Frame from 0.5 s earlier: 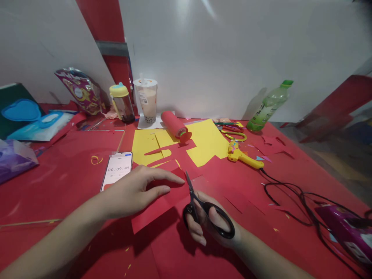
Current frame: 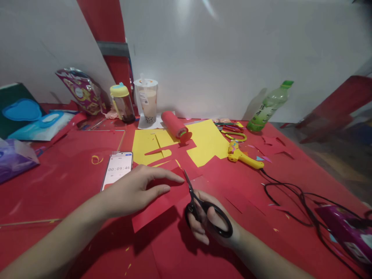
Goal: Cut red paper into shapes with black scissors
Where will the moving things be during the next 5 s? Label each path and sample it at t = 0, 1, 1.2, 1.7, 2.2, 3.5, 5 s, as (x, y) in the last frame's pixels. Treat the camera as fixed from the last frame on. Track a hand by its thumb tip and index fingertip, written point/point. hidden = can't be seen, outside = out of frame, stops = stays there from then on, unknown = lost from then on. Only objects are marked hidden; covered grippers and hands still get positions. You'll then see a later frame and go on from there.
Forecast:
red paper strip: (160, 201) (159, 200) (158, 200) (157, 200) (155, 200) (157, 206) (156, 207)
left hand: (169, 185)/(182, 183) (171, 185)/(182, 182) (171, 185)/(181, 180) (170, 184)/(181, 180) (168, 186)/(178, 181) (168, 193)/(181, 188) (168, 195)/(181, 190)
right hand: (210, 210)/(200, 214) (214, 214)/(200, 213) (214, 216)/(201, 213) (212, 216)/(201, 212) (210, 218)/(201, 212) (210, 211)/(198, 214) (211, 215)/(198, 215)

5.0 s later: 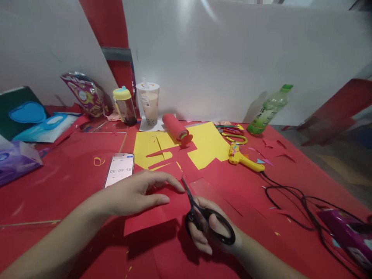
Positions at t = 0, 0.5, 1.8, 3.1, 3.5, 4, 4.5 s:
black scissors: (201, 215) (199, 214) (195, 221) (195, 214) (202, 202) (220, 190) (213, 196)
red paper strip: (157, 208) (154, 207) (144, 209) (159, 233) (171, 205) (190, 181) (182, 190)
left hand: (169, 197)/(182, 192) (166, 197)/(180, 193) (157, 201)/(171, 200) (173, 225)/(177, 234) (159, 200)/(163, 206) (185, 206)/(182, 207) (192, 189)/(188, 223)
right hand: (212, 217)/(199, 218) (210, 218)/(200, 219) (198, 230)/(197, 222) (180, 228)/(197, 213) (190, 207)/(205, 202) (203, 189)/(221, 194) (196, 196)/(211, 196)

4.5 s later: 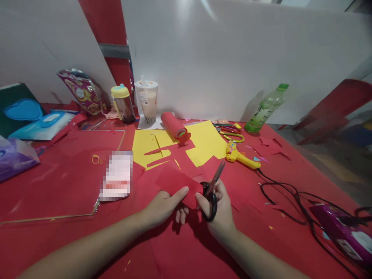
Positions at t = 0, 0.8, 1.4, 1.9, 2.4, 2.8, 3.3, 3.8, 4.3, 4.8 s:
black scissors: (210, 192) (195, 199) (192, 207) stops
red paper strip: (180, 186) (158, 167) (162, 173) stops
left hand: (190, 185)/(186, 218) (173, 170)/(160, 201) (173, 178)/(157, 207) (174, 181)/(159, 207) (177, 179)/(163, 208) (176, 178)/(162, 207) (175, 179)/(161, 206) (172, 177)/(158, 204) (173, 179)/(160, 203) (173, 179)/(157, 204)
right hand: (194, 192)/(208, 192) (187, 202)/(194, 200) (196, 214)/(188, 208) (198, 210)/(188, 208) (203, 206)/(191, 208) (202, 204)/(191, 207) (200, 205)/(191, 207) (200, 205)/(191, 207) (200, 206)/(191, 208) (201, 209)/(192, 210)

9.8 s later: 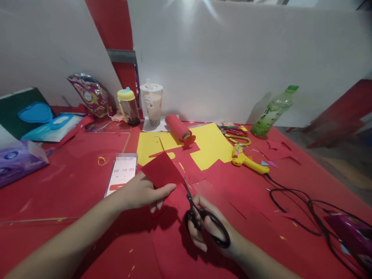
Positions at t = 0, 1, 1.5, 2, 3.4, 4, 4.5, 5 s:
black scissors: (199, 214) (200, 218) stops
red paper strip: (164, 175) (162, 176) (164, 178) hidden (164, 179) (166, 181) stops
right hand: (206, 218)/(198, 218) (209, 223)/(201, 220) (213, 227)/(200, 222) (212, 225)/(196, 223) (207, 222)/(200, 219) (208, 222)/(197, 223) (207, 221)/(196, 224) (210, 218)/(197, 223)

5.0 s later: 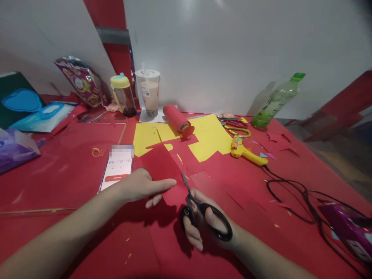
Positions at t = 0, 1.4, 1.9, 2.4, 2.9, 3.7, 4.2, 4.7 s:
left hand: (177, 181)/(149, 206) (173, 182)/(150, 205) (172, 182)/(151, 203) (170, 180)/(149, 201) (173, 185)/(150, 197) (176, 187)/(152, 202) stops
right hand: (208, 209)/(194, 213) (208, 212)/(196, 214) (206, 214)/(196, 213) (203, 218)/(195, 211) (202, 212)/(193, 216) (203, 209)/(191, 212) (202, 211)/(193, 212) (201, 213)/(192, 214)

